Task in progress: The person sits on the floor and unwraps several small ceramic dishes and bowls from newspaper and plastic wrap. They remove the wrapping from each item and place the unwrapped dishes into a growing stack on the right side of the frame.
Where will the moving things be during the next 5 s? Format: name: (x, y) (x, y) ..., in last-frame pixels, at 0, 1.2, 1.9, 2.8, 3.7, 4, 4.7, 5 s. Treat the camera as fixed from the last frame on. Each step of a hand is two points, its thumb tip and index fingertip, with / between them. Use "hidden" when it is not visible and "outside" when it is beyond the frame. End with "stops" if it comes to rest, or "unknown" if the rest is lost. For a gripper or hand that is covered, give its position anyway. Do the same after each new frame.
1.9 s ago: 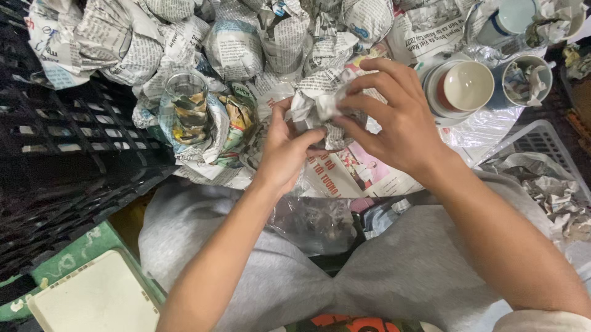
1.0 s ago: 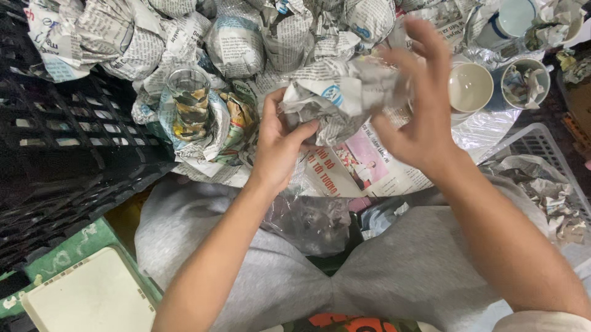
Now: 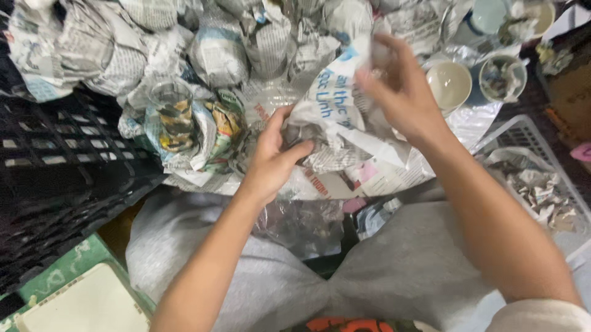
small white dish with red and blue painting: hidden hidden (354, 103) (333, 100) (351, 105) (373, 100) (453, 77) (455, 75)
newspaper sheet with blue 'Ngoc Linh' headline: (340, 115) (356, 105) (364, 126) (333, 142) (321, 153) (310, 144) (316, 162) (324, 162)
left hand: (314, 144)/(307, 110) (313, 138)/(305, 138) (297, 144)/(304, 137) (295, 123)/(270, 76) (299, 131)/(278, 95) (297, 127)/(265, 90) (318, 144)/(302, 106) (319, 144)/(302, 106)
right hand: (362, 81)/(377, 45) (358, 98)/(361, 77) (372, 86)/(374, 64) (354, 106)/(354, 83) (372, 100)/(368, 84) (394, 90)/(394, 75) (473, 67)/(478, 58) (473, 67)/(478, 60)

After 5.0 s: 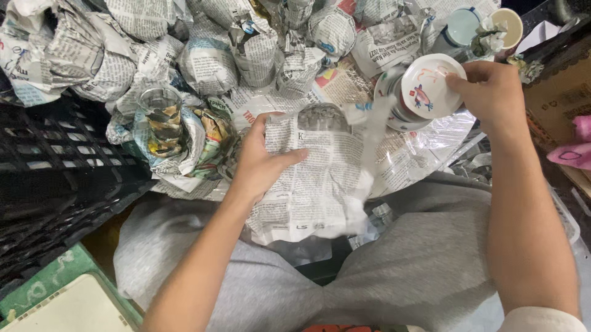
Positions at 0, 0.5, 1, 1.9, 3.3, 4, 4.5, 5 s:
newspaper sheet with blue 'Ngoc Linh' headline: (312, 171) (301, 162) (297, 156) (324, 158) (296, 118) (303, 112) (322, 141) (336, 149)
left hand: (306, 153)/(289, 118) (300, 147)/(268, 111) (281, 138)/(272, 113) (263, 144)/(274, 132) (289, 161)/(290, 108) (286, 152)/(270, 98) (293, 152)/(295, 135) (314, 163)/(319, 159)
right hand: (449, 78)/(454, 71) (387, 111)/(447, 35) (328, 143)/(346, 70) (364, 123)/(356, 103) (338, 137)/(344, 68) (327, 141)/(320, 98) (340, 121)/(341, 110) (329, 163)/(326, 99)

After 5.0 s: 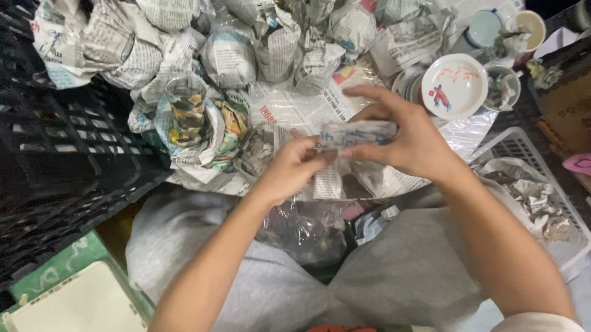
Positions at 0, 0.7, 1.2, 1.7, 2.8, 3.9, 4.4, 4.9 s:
newspaper sheet with blue 'Ngoc Linh' headline: (356, 143) (345, 147) (350, 167) (338, 116) (340, 138) (553, 48) (550, 44) hidden
left hand: (331, 157)/(336, 153) (313, 145)/(329, 133) (332, 186)/(343, 179) (330, 148)/(338, 127) (321, 146)/(327, 138) (333, 139)/(337, 129) (318, 146)/(321, 136) (297, 171)/(297, 123)
right hand: (349, 156)/(350, 91) (370, 149)/(350, 130) (372, 159)/(345, 126) (346, 128)/(342, 104) (355, 148)/(345, 129) (575, 57)/(577, 49) (552, 47)/(559, 36) (468, 62)/(468, 52)

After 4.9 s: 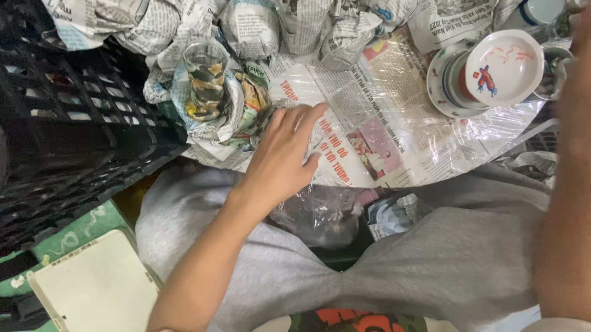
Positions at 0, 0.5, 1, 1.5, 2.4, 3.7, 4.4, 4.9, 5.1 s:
newspaper piece with blue 'an toan' headline: (347, 41) (347, 41) (352, 53) (339, 91) (347, 104) (335, 301) (339, 306) (335, 282) (333, 271)
left hand: (318, 157)/(322, 104) (332, 156)/(325, 97) (342, 140)/(330, 88) (314, 79)/(342, 82) (316, 81)/(329, 69) (347, 317)/(334, 267) (344, 325)/(336, 283) (336, 295)/(333, 263) (316, 266)/(327, 251)
right hand: (527, 43)/(529, 30) (348, 89)/(350, 22) (345, 83)/(346, 44) (338, 136)/(343, 111) (383, 101)/(388, 96) (358, 302)/(345, 281) (370, 311)/(357, 292) (359, 281)/(349, 269) (369, 269)/(361, 261)

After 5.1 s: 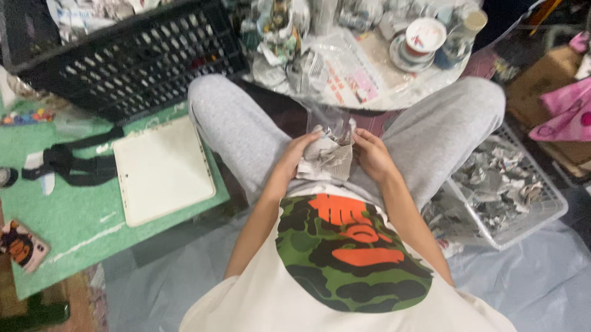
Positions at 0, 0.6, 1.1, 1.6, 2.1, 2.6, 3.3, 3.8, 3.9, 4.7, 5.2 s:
newspaper piece with blue 'an toan' headline: (328, 155) (334, 137) (339, 135) (340, 114) (333, 101) (332, 83) (328, 80) (325, 93) (323, 95) (332, 91) (330, 70)
small white teacup: hidden hidden (317, 120) hidden hidden hidden hidden (329, 69) (334, 69) (330, 54) (350, 45)
left hand: (316, 134)/(325, 136) (311, 126)/(322, 125) (303, 110)/(321, 105) (332, 76)/(347, 56) (329, 85)/(342, 51) (338, 78)/(337, 39) (325, 54)/(324, 39) (321, 57)/(328, 53) (324, 59)/(330, 56) (309, 47)/(317, 46) (305, 40)/(321, 44)
right hand: (353, 134)/(348, 131) (376, 114)/(371, 116) (370, 113)/(366, 113) (349, 95)/(352, 62) (355, 81)/(347, 75) (345, 64)/(340, 71) (346, 49)/(345, 29) (345, 48)/(346, 41) (357, 32)/(357, 30) (340, 60)/(341, 51) (357, 56)/(358, 46)

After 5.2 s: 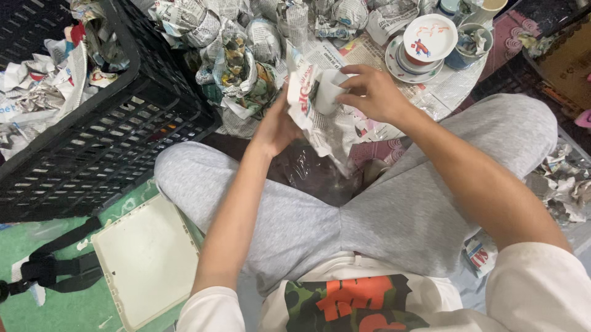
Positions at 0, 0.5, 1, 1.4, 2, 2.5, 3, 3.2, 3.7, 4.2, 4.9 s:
newspaper piece with blue 'an toan' headline: (316, 115) (323, 119) (324, 135) (323, 136) (321, 100) (319, 97) (317, 98) (323, 89) (324, 87) (332, 91) (331, 97)
small white teacup: (331, 91) (343, 87) (354, 83) (357, 71) (362, 49) stops
left hand: (285, 93)/(302, 91) (310, 113)/(308, 97) (312, 126)/(311, 94) (313, 123)/(324, 111) (318, 111)/(307, 67) (315, 105)/(301, 61) (316, 103)/(299, 62) (310, 96)/(296, 62) (306, 95)/(297, 72) (309, 98)/(293, 71) (313, 117)/(304, 85)
right hand: (341, 100)/(340, 90) (347, 107)/(335, 98) (356, 96)/(357, 88) unknown

